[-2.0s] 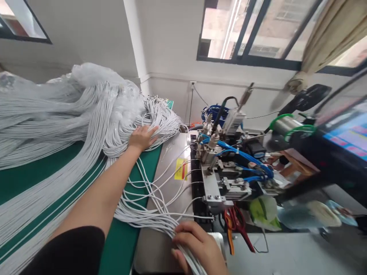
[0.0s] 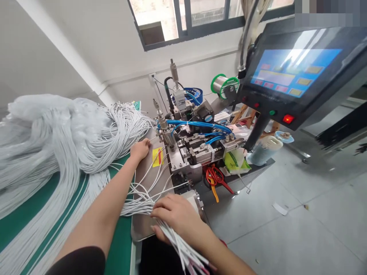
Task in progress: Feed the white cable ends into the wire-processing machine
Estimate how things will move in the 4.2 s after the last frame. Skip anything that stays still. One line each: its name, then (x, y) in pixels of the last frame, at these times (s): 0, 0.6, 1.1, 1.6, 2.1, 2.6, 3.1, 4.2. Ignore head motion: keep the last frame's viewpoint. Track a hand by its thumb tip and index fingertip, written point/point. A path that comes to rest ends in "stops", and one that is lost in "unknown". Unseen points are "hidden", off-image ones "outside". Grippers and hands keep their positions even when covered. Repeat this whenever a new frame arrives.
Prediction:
bundle of white cables: (149, 208) (144, 215) (135, 233) (143, 246) (131, 240) stops
single white cable: (150, 138) (133, 147) (116, 158) (174, 192) (171, 204) (171, 211) (171, 190) (160, 185)
left hand: (148, 143)/(148, 145) (132, 146)/(135, 148) (105, 163)/(117, 159) (156, 199)/(162, 195) (149, 211)/(154, 208) (151, 218)/(155, 222) (144, 200)/(161, 196) (144, 190)/(155, 183)
right hand: (152, 232)/(150, 220) (143, 239)/(144, 231) (144, 245)/(135, 241) (166, 253)/(148, 254) (214, 214)/(207, 210) (199, 193)/(200, 194) (188, 180)/(192, 185) (203, 192)/(205, 198)

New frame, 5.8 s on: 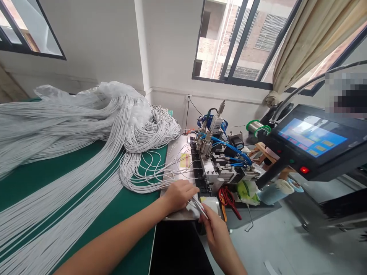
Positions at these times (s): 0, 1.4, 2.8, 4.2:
bundle of white cables: (181, 195) (182, 203) (181, 197) (181, 199)
single white cable: hidden (211, 209) (204, 189) (198, 179)
left hand: (192, 194)/(196, 192) (198, 206)/(207, 197) (191, 198)/(199, 190) (189, 198)/(200, 188)
right hand: (203, 214)/(197, 205) (223, 213)/(223, 219) (212, 187)/(215, 194) (218, 212)/(218, 212)

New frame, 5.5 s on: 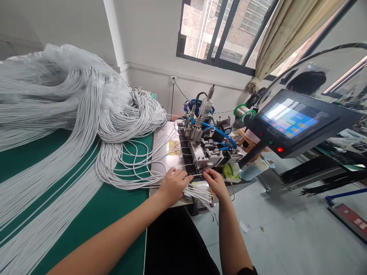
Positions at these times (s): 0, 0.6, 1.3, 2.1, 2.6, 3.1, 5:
single white cable: (197, 175) (196, 176) (188, 165) hidden hidden hidden hidden
single white cable: hidden hidden hidden (197, 177) (198, 176) (196, 175) (184, 166)
right hand: (204, 173)/(206, 179) (203, 173)/(206, 179) (217, 184)/(214, 188) (207, 172)/(206, 175) (206, 172)/(205, 175) (205, 173)/(206, 178) unknown

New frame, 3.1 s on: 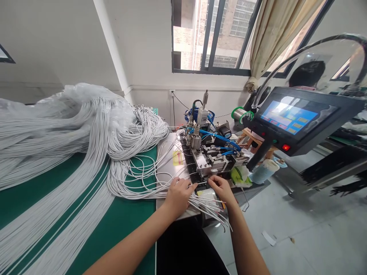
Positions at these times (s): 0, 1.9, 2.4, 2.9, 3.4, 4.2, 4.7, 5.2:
single white cable: (201, 183) (187, 175) hidden hidden hidden hidden hidden hidden
single white cable: hidden hidden hidden hidden (204, 196) (202, 185) (200, 182) (192, 177)
left hand: (185, 196)/(196, 184) (193, 198)/(196, 191) (195, 200)/(195, 192) (191, 199)/(194, 192) (190, 201)/(195, 191) (186, 193)/(196, 185) (185, 194)/(195, 184) (185, 192)/(190, 183)

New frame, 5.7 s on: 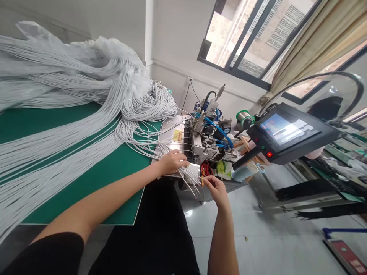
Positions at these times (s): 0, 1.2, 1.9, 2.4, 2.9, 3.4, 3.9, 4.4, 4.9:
single white cable: (196, 176) (194, 158) (192, 158) (190, 158) (187, 151) hidden hidden hidden hidden
left hand: (180, 164)/(188, 164) (184, 159)/(186, 159) (180, 161)/(187, 157) (180, 162)/(187, 158) (179, 160)/(184, 156) (188, 163)/(193, 156) (184, 158)/(189, 158) (184, 157)/(183, 161) (184, 159)/(189, 160)
right hand: (204, 179)/(203, 182) (205, 157)/(203, 158) (199, 160)/(200, 163) (198, 159)/(200, 164) (203, 162)/(203, 168) (194, 163)/(193, 162) (203, 157)/(201, 157) (201, 158)/(198, 158) (199, 160)/(199, 161)

